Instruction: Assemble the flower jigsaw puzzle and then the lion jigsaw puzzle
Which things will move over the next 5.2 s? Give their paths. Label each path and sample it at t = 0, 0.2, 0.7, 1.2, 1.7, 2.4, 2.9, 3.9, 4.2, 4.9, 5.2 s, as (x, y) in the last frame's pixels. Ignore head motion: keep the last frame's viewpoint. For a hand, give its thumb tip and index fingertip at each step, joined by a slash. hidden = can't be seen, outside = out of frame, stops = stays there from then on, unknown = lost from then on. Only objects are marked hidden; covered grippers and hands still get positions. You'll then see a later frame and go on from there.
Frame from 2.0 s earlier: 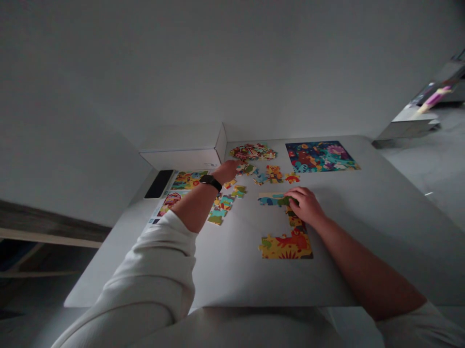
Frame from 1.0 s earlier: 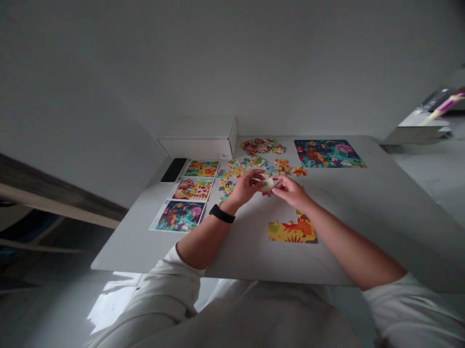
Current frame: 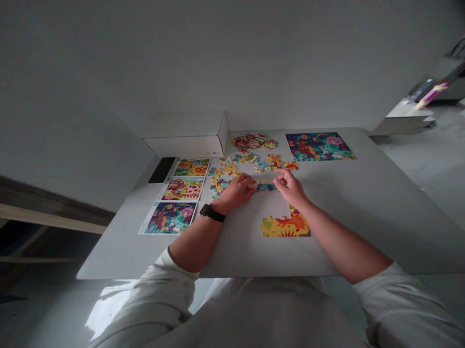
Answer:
partly assembled lion puzzle: (293, 223) (293, 223) (293, 223) (293, 223) (296, 224) (315, 219) (309, 220) stops
cream, blue and red puzzle piece: (258, 181) (259, 181) (257, 181) (258, 183) (258, 183) (265, 183) (270, 184) stops
left hand: (251, 190)/(256, 183) (250, 189)/(256, 184) (253, 189)/(258, 187) (256, 195)/(260, 187) (265, 225)/(269, 189) (281, 209)/(282, 182) (217, 171)/(221, 163) (226, 182)/(231, 177) (239, 189)/(243, 185) (219, 162)/(218, 157) (222, 164)/(219, 159)
right hand: (273, 181)/(274, 173) (273, 182)/(273, 174) (272, 184)/(270, 175) (285, 193)/(280, 181) (296, 224)/(285, 193) (303, 209)/(293, 181) (289, 183)/(286, 173) (291, 185)/(288, 181) stops

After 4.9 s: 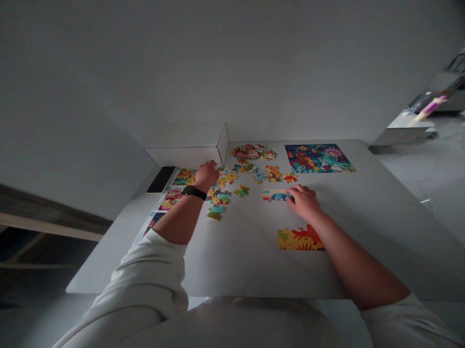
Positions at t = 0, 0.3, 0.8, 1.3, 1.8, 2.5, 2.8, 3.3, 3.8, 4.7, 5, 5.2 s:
cream and green edge puzzle piece: hidden (220, 169) (225, 167) (255, 187) (268, 187) (264, 190) (262, 193) (263, 192) (262, 194) (260, 195) stops
left hand: (218, 172)/(217, 167) (221, 174)/(219, 169) (229, 173)/(225, 165) (255, 194)/(247, 183) (252, 200)/(252, 187) (253, 201)/(255, 191) (256, 203)/(260, 195) (252, 199)/(257, 194) (251, 200)/(258, 196) (254, 204)/(261, 201) (255, 205)/(261, 201) (255, 199)/(259, 194)
right hand: (289, 198)/(285, 193) (289, 198)/(286, 193) (288, 198)/(285, 193) (261, 193)/(264, 187) (269, 188)/(271, 189) (267, 191)/(270, 192) (265, 195)/(267, 196) (276, 191)/(272, 188) (271, 199)/(269, 197) (265, 205)/(260, 198) (265, 205)/(260, 199) (270, 197)/(265, 187)

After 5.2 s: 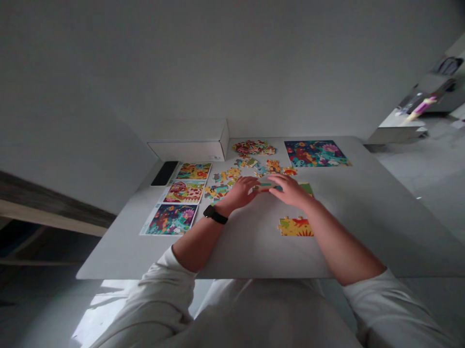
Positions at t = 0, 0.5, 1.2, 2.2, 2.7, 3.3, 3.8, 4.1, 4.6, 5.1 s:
green tree corner puzzle piece: (251, 162) (251, 162) (251, 159) (258, 177) (262, 184) (266, 186) (264, 188) (263, 189) (252, 186) (253, 186)
left hand: (257, 191)/(261, 186) (228, 172)/(231, 166) (248, 163)/(255, 159) (259, 181)/(255, 181) (262, 189)/(256, 184) (252, 191)/(250, 181) (264, 200)/(265, 186) (261, 196)/(263, 186) (246, 189)/(251, 184) (245, 192)/(251, 188)
right hand: (271, 188)/(266, 179) (303, 184)/(299, 182) (298, 185)/(293, 187) (281, 181)/(279, 175) (268, 186)/(269, 181) (271, 187)/(272, 181) (270, 188)/(270, 183) (270, 188)/(269, 183) (271, 184)/(272, 178) (272, 184)/(272, 179)

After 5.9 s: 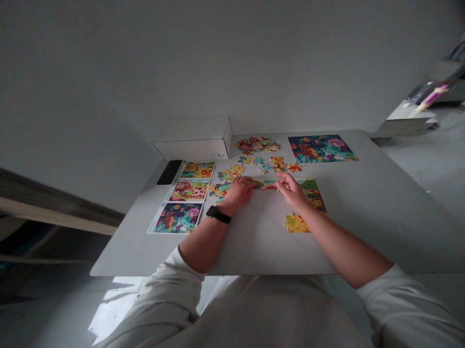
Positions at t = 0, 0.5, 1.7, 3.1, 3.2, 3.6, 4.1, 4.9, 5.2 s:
partly assembled lion puzzle: (302, 223) (302, 223) (328, 220) (322, 229) stops
teal and green corner puzzle piece: hidden hidden hidden (225, 203) (227, 204) (243, 205) (256, 206) (224, 208) (224, 208)
left hand: (250, 189)/(258, 186) (250, 188)/(259, 185) (270, 205)/(272, 189) (222, 207)/(225, 201) (224, 208)/(227, 204) (239, 210)/(242, 205) (251, 212)/(254, 202) (220, 187)/(221, 181) (232, 183)/(228, 178)
right hand: (275, 183)/(276, 177) (274, 185)/(274, 182) (314, 218)/(304, 193) (298, 204)/(290, 195) (298, 204)/(291, 195) (296, 200)/(288, 193) (296, 194)/(289, 190) stops

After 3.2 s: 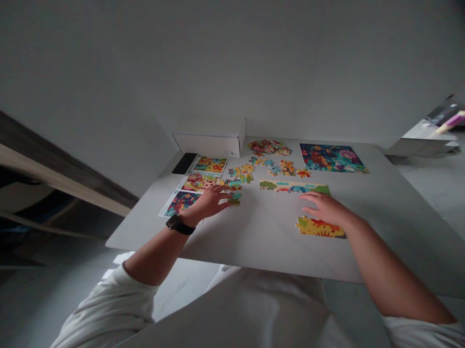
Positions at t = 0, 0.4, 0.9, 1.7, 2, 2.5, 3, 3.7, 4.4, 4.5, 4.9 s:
teal and green corner puzzle piece: (235, 199) (249, 202) (262, 204) (231, 202) stops
green and yellow puzzle piece: (246, 178) (246, 178) (246, 178) (246, 178) (246, 178) (250, 179) (276, 204) (282, 200) (291, 220) stops
left hand: (231, 203)/(234, 199) (245, 206)/(248, 202) (256, 210)/(260, 201) (229, 183)/(231, 177) (241, 181)/(238, 175) (244, 184)/(245, 175) (268, 202)/(268, 187) (279, 213)/(278, 195) (284, 227)/(290, 220) (285, 228)/(290, 222) (287, 230)/(293, 225)
right hand: (303, 208)/(296, 199) (301, 204)/(294, 197) (302, 198)/(295, 193) (303, 197)/(297, 194) (303, 198)/(296, 195) (303, 198)/(296, 195) (289, 199)/(285, 191) (286, 201)/(283, 191) (306, 189)/(304, 184) (304, 189)/(303, 185) (301, 191)/(299, 186)

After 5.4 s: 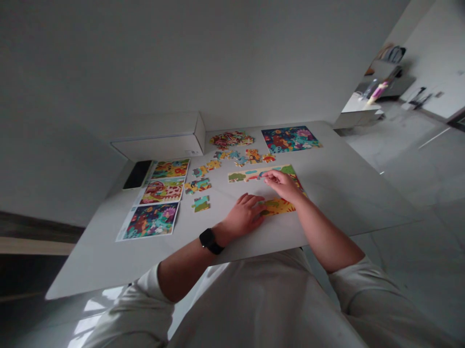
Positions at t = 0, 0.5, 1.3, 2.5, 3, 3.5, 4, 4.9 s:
partly assembled lion puzzle: (284, 205) (284, 205) (284, 205) (284, 205) (284, 205) (284, 205) (284, 205) (291, 195)
teal and green corner puzzle piece: (201, 203) (201, 203) (201, 204) (247, 201) (249, 200) (249, 211) (250, 212) (254, 206)
left hand: (263, 219)/(269, 211) (241, 199)/(244, 188) (202, 210)/(199, 200) (245, 199)/(241, 193) (246, 207)/(248, 195) (249, 219)/(253, 209) (251, 219)/(254, 212) (255, 211)/(260, 203)
right hand: (264, 180)/(262, 179) (262, 188)/(259, 188) (263, 185)/(259, 183) (251, 194)/(252, 192) (254, 192)/(254, 192) (259, 185)/(257, 183) (259, 189)/(254, 186) (290, 198)/(283, 180)

